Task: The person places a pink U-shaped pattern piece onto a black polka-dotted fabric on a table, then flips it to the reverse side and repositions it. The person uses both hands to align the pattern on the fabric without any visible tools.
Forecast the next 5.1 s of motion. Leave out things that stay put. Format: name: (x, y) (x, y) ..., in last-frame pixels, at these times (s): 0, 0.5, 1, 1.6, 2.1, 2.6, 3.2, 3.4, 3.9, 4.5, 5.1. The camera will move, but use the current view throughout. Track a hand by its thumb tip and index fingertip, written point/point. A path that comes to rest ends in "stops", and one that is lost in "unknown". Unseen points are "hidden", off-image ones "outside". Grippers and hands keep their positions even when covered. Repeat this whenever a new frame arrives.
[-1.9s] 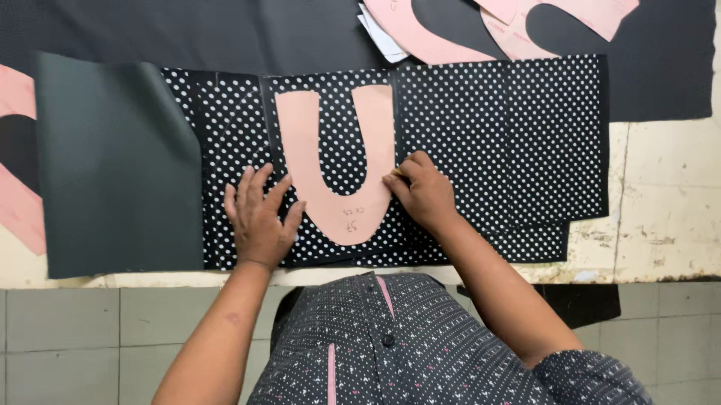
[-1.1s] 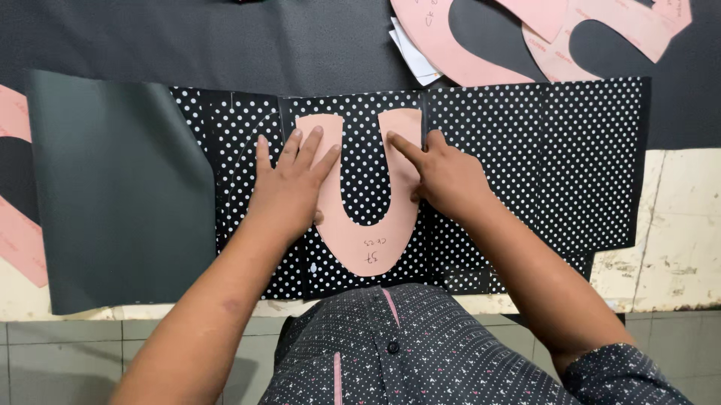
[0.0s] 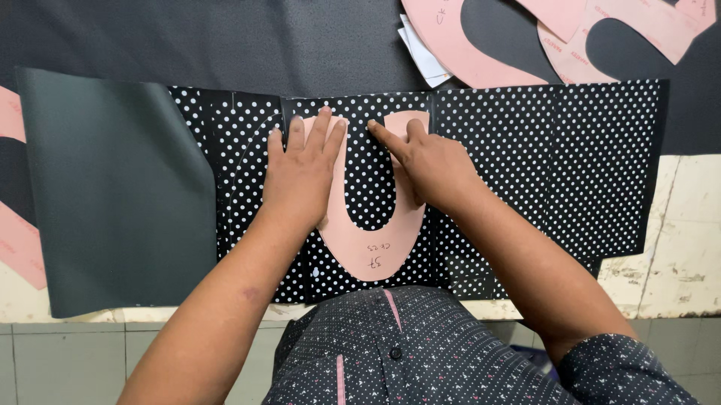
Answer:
left hand: (317, 223)/(342, 120) (320, 218)/(340, 120) (319, 220)/(332, 125) (316, 220)/(337, 131) (319, 218)/(338, 129) (317, 216)/(315, 123) (318, 215)/(317, 121) (319, 215)/(316, 121) (321, 212)/(317, 120) (327, 198)/(324, 128) (342, 226)/(327, 148)
right hand: (408, 176)/(371, 123) (419, 200)/(390, 113) (409, 207)/(441, 113) (409, 206)/(434, 110) (409, 203)/(436, 104) (400, 179)/(430, 100) (400, 180)/(431, 104) (400, 180)/(431, 104) (398, 180)/(429, 103) (399, 180)/(431, 102) (393, 191)/(395, 174)

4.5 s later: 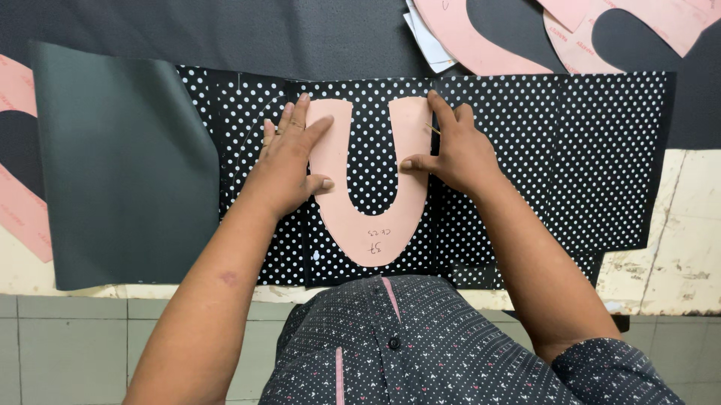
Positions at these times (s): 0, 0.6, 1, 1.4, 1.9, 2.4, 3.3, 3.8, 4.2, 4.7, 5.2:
pink U-shaped pattern piece: (372, 230) (372, 225) (368, 219) (373, 213) (381, 212) stops
thin gold marking pen: (434, 129) hidden hidden hidden (464, 160) hidden hidden hidden hidden hidden hidden
left hand: (330, 188)/(328, 118) (343, 216)/(331, 138) (345, 209)/(333, 131) (348, 201)/(340, 154) (353, 203)/(351, 193) (353, 200)/(351, 181) (341, 201)/(340, 174) stops
right hand: (402, 172)/(435, 94) (395, 183)/(398, 166) (384, 225)/(375, 209) (405, 239)/(403, 216) (480, 149)/(475, 155) (430, 173)/(436, 132) (434, 185)/(439, 134) stops

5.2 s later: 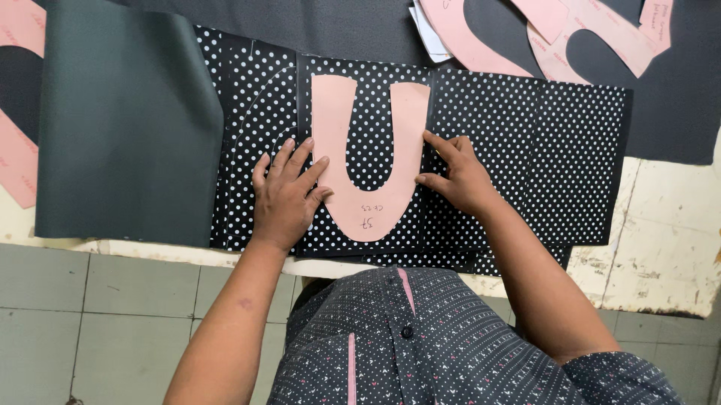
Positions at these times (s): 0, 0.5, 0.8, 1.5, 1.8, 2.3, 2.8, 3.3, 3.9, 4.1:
pink U-shaped pattern piece: (368, 206) (370, 199) (376, 201) (389, 201) (388, 202) (385, 206) (381, 206) stops
thin gold marking pen: hidden hidden hidden hidden (327, 69) (356, 74) (374, 81) (362, 167) (403, 164) hidden
left hand: (329, 190)/(327, 163) (359, 195)/(350, 171) (378, 204)/(376, 171) (359, 160)/(338, 121) (342, 165)/(345, 117) (342, 167)/(344, 110) (347, 199)/(350, 112) (352, 201)/(350, 111) (351, 158)/(339, 127) (357, 157)/(354, 120)
right hand: (420, 181)/(425, 135) (373, 146)/(368, 140) (327, 183)/(331, 178) (318, 79)/(324, 81) (319, 60)/(325, 58) (355, 66)/(359, 64) (375, 73)/(381, 72) (371, 172)/(369, 168) (404, 165)/(409, 166) (404, 144)/(408, 145)

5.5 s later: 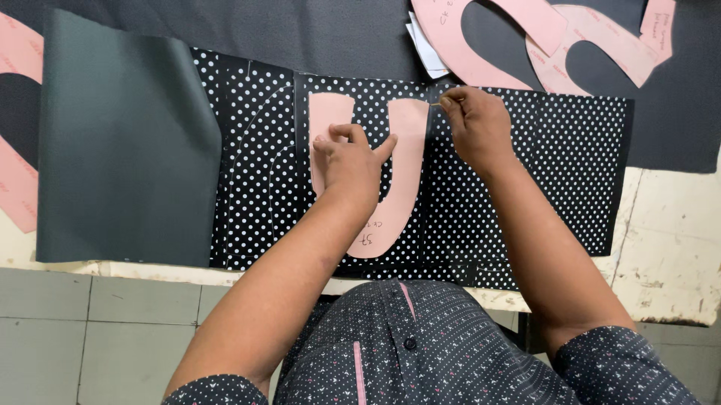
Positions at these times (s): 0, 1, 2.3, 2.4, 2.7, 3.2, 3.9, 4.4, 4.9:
pink U-shaped pattern piece: (373, 222) (372, 212) (366, 208) (367, 210) (362, 207) (478, 176) (504, 155) (452, 128) (425, 117)
black polka-dot fabric sheet: (462, 178) (462, 178) (462, 178) (462, 178) (462, 178) (462, 178) (439, 169) (422, 170) (413, 162)
thin gold marking pen: (436, 105) (395, 241) hidden hidden (431, 167) (481, 192) (541, 221) (510, 190) hidden
left hand: (356, 183)/(394, 131) (352, 216)/(375, 127) (324, 153)/(332, 121) (325, 153)/(333, 127) (319, 154)/(327, 131) (296, 163)/(270, 137) (269, 206)/(238, 194) (323, 210)/(308, 180) (369, 232)/(360, 193)
right hand: (445, 100)/(446, 100) (395, 251)/(397, 247) (373, 161)/(371, 161) (409, 155)/(409, 151) (409, 164)/(415, 157) (553, 179)/(550, 173) (524, 216)/(528, 209) (488, 193)/(488, 185) (454, 228)/(465, 195)

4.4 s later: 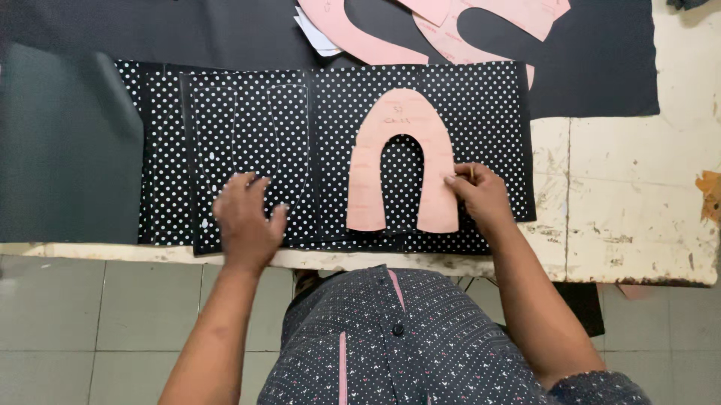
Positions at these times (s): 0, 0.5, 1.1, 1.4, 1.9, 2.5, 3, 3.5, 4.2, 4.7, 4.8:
pink U-shaped pattern piece: (402, 121) (372, 113) stops
left hand: (284, 209)/(265, 181) (334, 228)/(321, 191) (323, 223)/(317, 191) stops
right hand: (449, 178)/(450, 171) (422, 218)/(429, 185) (424, 214)/(430, 187) (425, 213)/(426, 192) stops

